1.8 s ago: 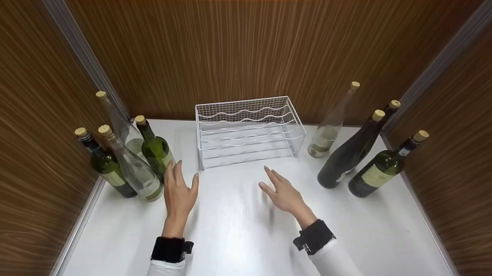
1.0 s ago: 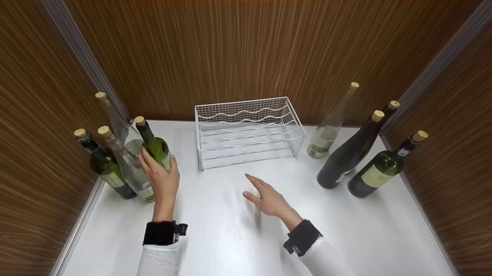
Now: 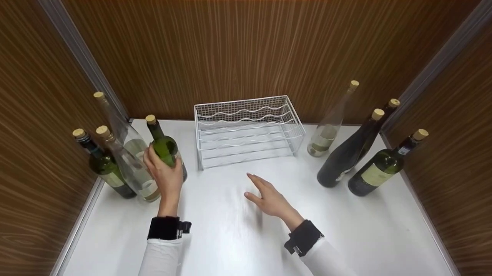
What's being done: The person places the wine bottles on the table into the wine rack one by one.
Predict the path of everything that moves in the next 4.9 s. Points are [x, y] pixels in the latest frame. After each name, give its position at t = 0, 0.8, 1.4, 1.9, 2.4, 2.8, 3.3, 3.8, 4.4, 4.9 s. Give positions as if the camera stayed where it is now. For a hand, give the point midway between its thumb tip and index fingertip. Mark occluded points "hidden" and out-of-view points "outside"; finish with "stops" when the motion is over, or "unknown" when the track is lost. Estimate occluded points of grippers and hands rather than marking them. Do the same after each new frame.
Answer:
green wine bottle with pale label: [166, 153] [166, 153] [180, 159] [190, 165] [198, 170] [200, 172] [204, 175] [210, 181] [223, 189] [246, 189]
left hand: [170, 148] [172, 149] [186, 157] [198, 162] [208, 167] [214, 171] [220, 173] [224, 181] [235, 187] [242, 187]

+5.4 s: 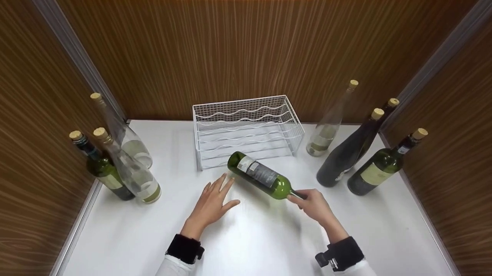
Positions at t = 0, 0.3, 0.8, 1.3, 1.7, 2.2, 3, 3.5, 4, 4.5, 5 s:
green wine bottle with pale label: [265, 177] [274, 174] [288, 168] [289, 158] [286, 151] [282, 144] [279, 142] stops
left hand: [241, 187] [241, 187] [244, 189] [246, 188] [253, 187] stops
right hand: [291, 194] [298, 196] [307, 194] [302, 182] [297, 172] [293, 165] stops

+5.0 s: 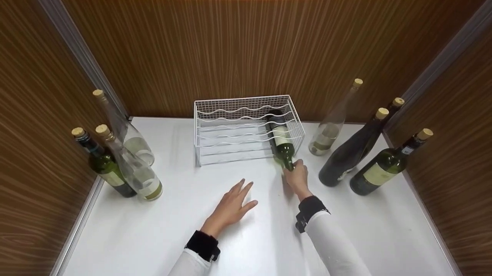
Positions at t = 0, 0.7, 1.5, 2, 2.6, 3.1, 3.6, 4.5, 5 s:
right hand: [293, 166] [292, 165] [292, 162] [279, 163] [265, 169] [254, 173] [249, 176] [243, 178] [245, 175]

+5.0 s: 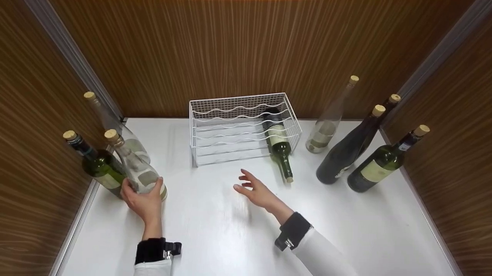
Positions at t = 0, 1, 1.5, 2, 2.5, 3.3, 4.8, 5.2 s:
tall clear wine bottle: [139, 171] [170, 171] [185, 177] [193, 183] [200, 189] [216, 196] [243, 181] [254, 176]
left hand: [150, 175] [172, 174] [185, 177] [191, 181] [198, 186] [215, 193] [232, 189] [232, 190]
right hand: [242, 175] [244, 171] [248, 160] [247, 163] [244, 179] [250, 201] [276, 198] [284, 197]

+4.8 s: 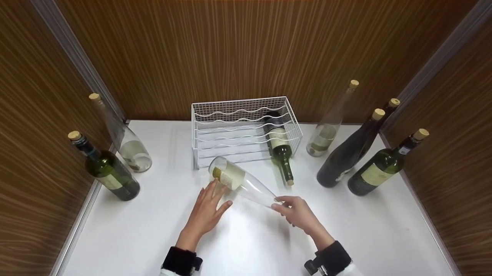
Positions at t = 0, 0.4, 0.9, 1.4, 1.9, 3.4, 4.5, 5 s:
tall clear wine bottle: [244, 183] [255, 178] [262, 170] [264, 164] [263, 158] [257, 145] stops
right hand: [276, 200] [284, 199] [290, 195] [288, 189] [280, 184] [272, 168] [265, 176] [267, 175]

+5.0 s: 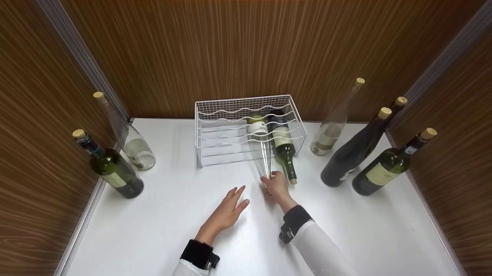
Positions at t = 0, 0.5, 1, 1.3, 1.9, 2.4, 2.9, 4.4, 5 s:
right hand: [270, 174] [268, 174] [269, 174] [269, 174] [270, 173] [273, 172] [269, 168] [231, 183] [232, 185]

